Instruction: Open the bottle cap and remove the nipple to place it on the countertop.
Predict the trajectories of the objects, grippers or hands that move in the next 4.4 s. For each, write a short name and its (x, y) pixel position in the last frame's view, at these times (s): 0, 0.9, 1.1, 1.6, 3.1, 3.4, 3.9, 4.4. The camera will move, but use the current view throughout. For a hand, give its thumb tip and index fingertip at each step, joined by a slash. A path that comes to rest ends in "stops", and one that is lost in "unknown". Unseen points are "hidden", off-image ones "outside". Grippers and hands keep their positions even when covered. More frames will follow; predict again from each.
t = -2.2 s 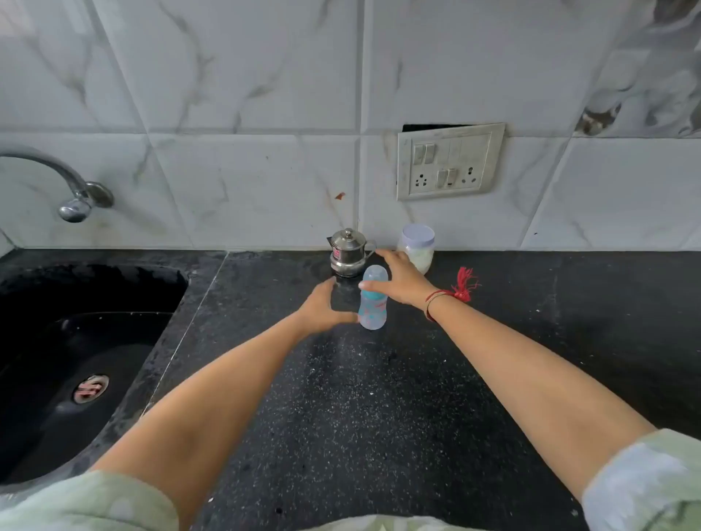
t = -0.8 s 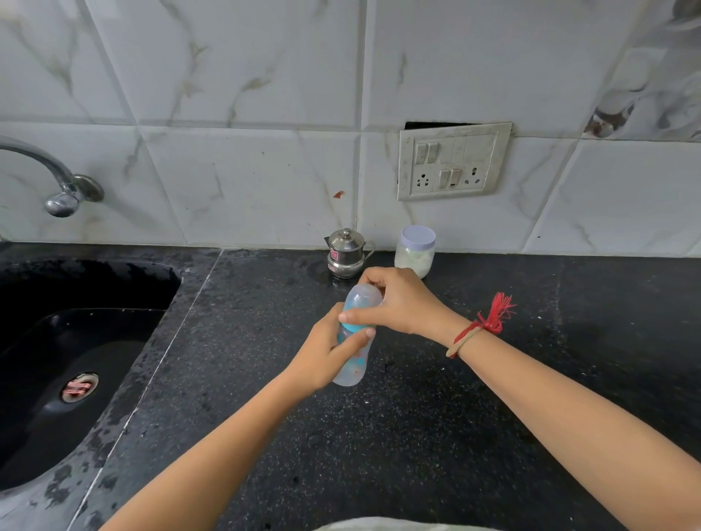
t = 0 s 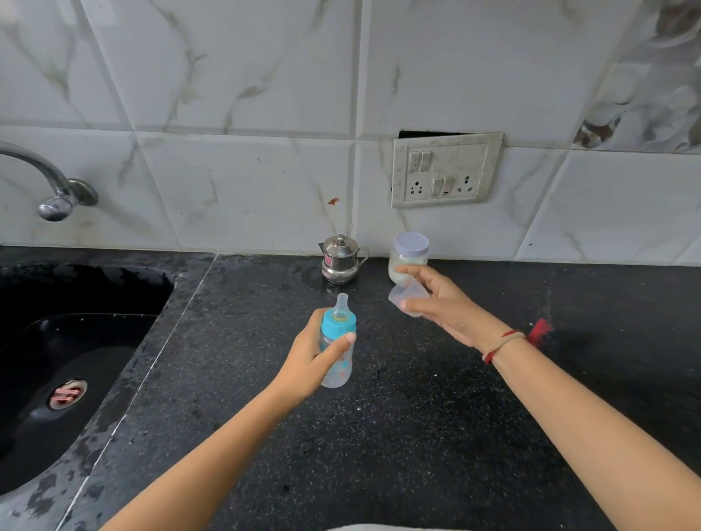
clear plastic baby bottle: (337, 361) (341, 356) (342, 357) (344, 359) (355, 358) (355, 354) (333, 343) (334, 347)
translucent bottle cap: (409, 297) (442, 350) stops
bottle nipple with teal ring: (340, 317) (338, 321) (339, 323) (344, 326) (358, 316) (375, 291) (456, 306) (449, 331)
left hand: (354, 334)/(347, 316) (356, 341)/(340, 314) (357, 341)/(342, 315) (365, 346)/(343, 313) (377, 358)/(371, 334) (379, 364)/(373, 335) (358, 350)/(343, 318) (359, 356)/(344, 325)
right hand: (399, 306)/(393, 274) (431, 363)/(445, 318) (429, 366)/(446, 318) (386, 326)/(397, 290) (351, 334)/(336, 309) (382, 311)/(347, 292) (442, 303)/(449, 283) (440, 340)/(450, 304)

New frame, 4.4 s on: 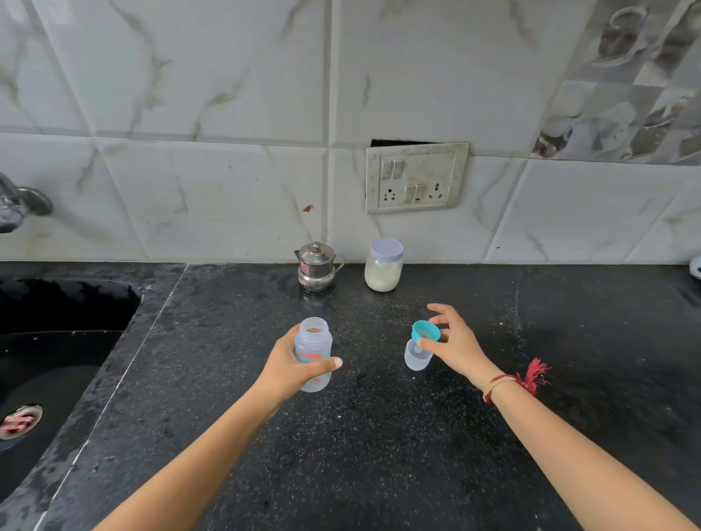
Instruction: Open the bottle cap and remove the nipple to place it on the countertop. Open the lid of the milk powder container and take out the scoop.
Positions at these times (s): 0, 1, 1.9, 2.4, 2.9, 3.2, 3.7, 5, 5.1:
bottle nipple with teal ring: (425, 334) (420, 347) stops
clear milk powder jar: (383, 270) (383, 270) (383, 270) (383, 270) (383, 270) (383, 270) (381, 273) (374, 372) (370, 371)
lavender jar lid: (387, 249) (387, 249) (387, 249) (387, 249) (387, 249) (387, 249) (380, 248) (378, 325) (375, 327)
left hand: (338, 364)/(323, 332) (341, 367)/(325, 335) (339, 349)/(318, 333) (342, 358)/(318, 341) (342, 368)/(316, 343) (337, 373)/(297, 318) (318, 351)/(281, 298) (413, 412)/(363, 331) (417, 405)/(360, 325)
right hand: (417, 343)/(426, 307) (414, 359)/(426, 314) (368, 296)/(376, 274) (386, 300)/(392, 280) (386, 301)/(392, 281) (384, 275)/(399, 254) (367, 264)/(384, 237) (352, 357)/(369, 302) (346, 360)/(367, 302)

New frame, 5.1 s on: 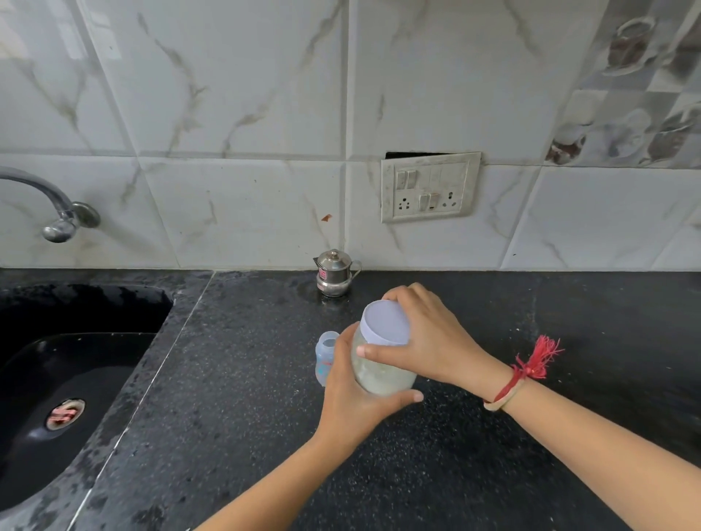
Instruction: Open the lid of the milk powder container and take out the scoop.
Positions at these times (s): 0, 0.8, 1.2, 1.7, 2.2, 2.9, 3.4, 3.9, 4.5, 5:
clear milk powder jar: (382, 366) (383, 402) (373, 377) (371, 374) (364, 361) (360, 364) (363, 362) (366, 371) (361, 374) (356, 372)
lavender jar lid: (387, 323) (383, 348) (373, 333) (377, 337) (394, 304) (434, 398) (431, 398) (419, 402) stops
small light blue scoop: hidden hidden hidden hidden (365, 350) (361, 353) (365, 351) (373, 364) (369, 357) (365, 353)
left hand: (427, 396)/(373, 322) (398, 416)/(378, 349) (392, 400)/(369, 333) (391, 401)/(365, 337) (384, 399)/(359, 335) (382, 404)/(357, 337) (384, 404)/(358, 335) (386, 410)/(360, 332) (385, 411)/(357, 337) (383, 406)/(349, 336)
right hand: (360, 352)/(380, 302) (363, 383)/(352, 335) (357, 369)/(352, 317) (350, 358)/(366, 316) (401, 338)/(371, 284) (429, 421)/(453, 410) (418, 406)/(440, 401) (371, 338)/(373, 336) (379, 352)/(365, 344) (356, 354)/(349, 354)

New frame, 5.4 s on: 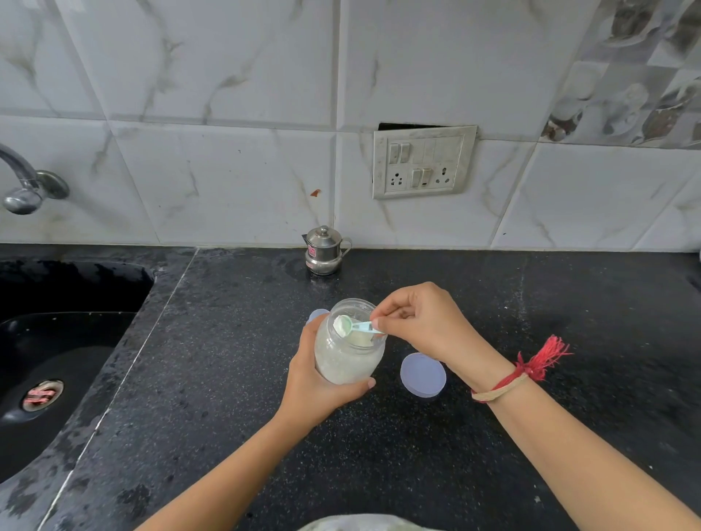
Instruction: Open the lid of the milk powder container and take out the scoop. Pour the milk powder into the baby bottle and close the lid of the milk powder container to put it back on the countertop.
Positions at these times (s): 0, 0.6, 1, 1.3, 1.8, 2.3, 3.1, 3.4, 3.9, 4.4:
clear milk powder jar: (349, 346) (345, 348) (309, 358) (275, 367) (271, 364) (270, 364) (329, 369) (340, 370) (348, 367) (348, 372)
small light blue scoop: (355, 326) (357, 325) (357, 291) (338, 307) (331, 314) (326, 316) (329, 349) (342, 357) (354, 354) (355, 359)
left hand: (375, 383)/(338, 316) (372, 384)/(330, 318) (339, 393)/(293, 332) (309, 396)/(258, 342) (305, 394)/(254, 341) (303, 394)/(252, 341) (352, 404)/(318, 334) (363, 408)/(329, 337) (370, 407)/(336, 336) (371, 415)/(338, 343)
right hand: (371, 323)/(367, 322) (377, 320)/(372, 320) (379, 294)/(374, 290) (357, 305)/(352, 301) (345, 314)/(339, 307) (350, 343)/(340, 326) (339, 340)/(332, 341) (347, 345)/(340, 343) (396, 313)/(392, 310) (405, 386)/(422, 354)

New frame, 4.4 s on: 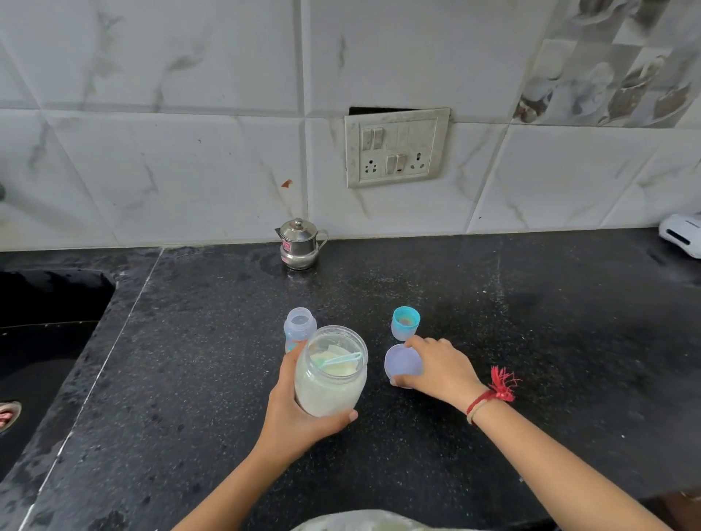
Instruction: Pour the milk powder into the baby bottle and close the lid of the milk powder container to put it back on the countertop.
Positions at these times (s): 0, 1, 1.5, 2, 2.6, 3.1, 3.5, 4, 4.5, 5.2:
lavender jar lid: (403, 363) (343, 293) (330, 335) (331, 337) (333, 346) (330, 338) (324, 341) (327, 342) (329, 344) (335, 336)
left hand: (357, 416)/(319, 343) (363, 402)/(322, 336) (361, 398)/(316, 332) (362, 395)/(318, 331) (363, 404)/(324, 334) (357, 397)/(316, 326) (356, 394)/(311, 326) (356, 396)/(311, 325) (356, 398)/(312, 326) (361, 389)/(328, 332)
right hand: (390, 379)/(405, 344) (338, 322)/(344, 266) (332, 367)/(343, 331) (321, 392)/(326, 295) (303, 367)/(347, 322) (316, 353)/(324, 315) (343, 366)/(290, 319) (349, 377)/(288, 318) (348, 371)/(291, 320) (318, 351)/(326, 311)

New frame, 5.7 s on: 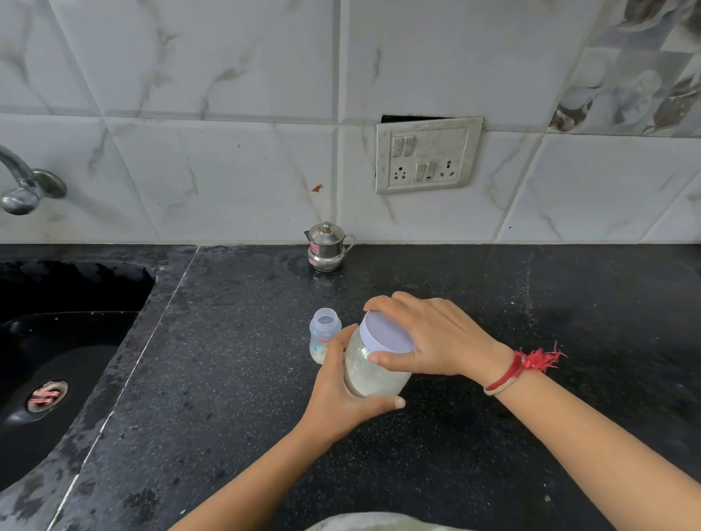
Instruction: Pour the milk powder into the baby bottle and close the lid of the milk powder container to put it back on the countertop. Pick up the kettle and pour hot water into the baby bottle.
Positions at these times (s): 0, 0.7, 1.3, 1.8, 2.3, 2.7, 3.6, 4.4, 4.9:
clear milk powder jar: (376, 367) (458, 324) (440, 250) (389, 239) stops
lavender jar lid: (387, 333) (466, 294) (448, 220) (391, 218) stops
left hand: (406, 402)/(366, 328) (382, 371)/(354, 326) (355, 343)/(331, 315) (332, 334)/(306, 307) (339, 333)/(313, 308) (338, 334)/(310, 307) (345, 341)/(313, 311) stops
right hand: (370, 356)/(369, 309) (450, 314)/(449, 282) (435, 235)/(439, 216) (379, 229)/(392, 215) (376, 232)/(390, 215) (360, 217)/(365, 204) (348, 265)/(369, 256) (388, 315)/(399, 305) (388, 318)/(403, 272)

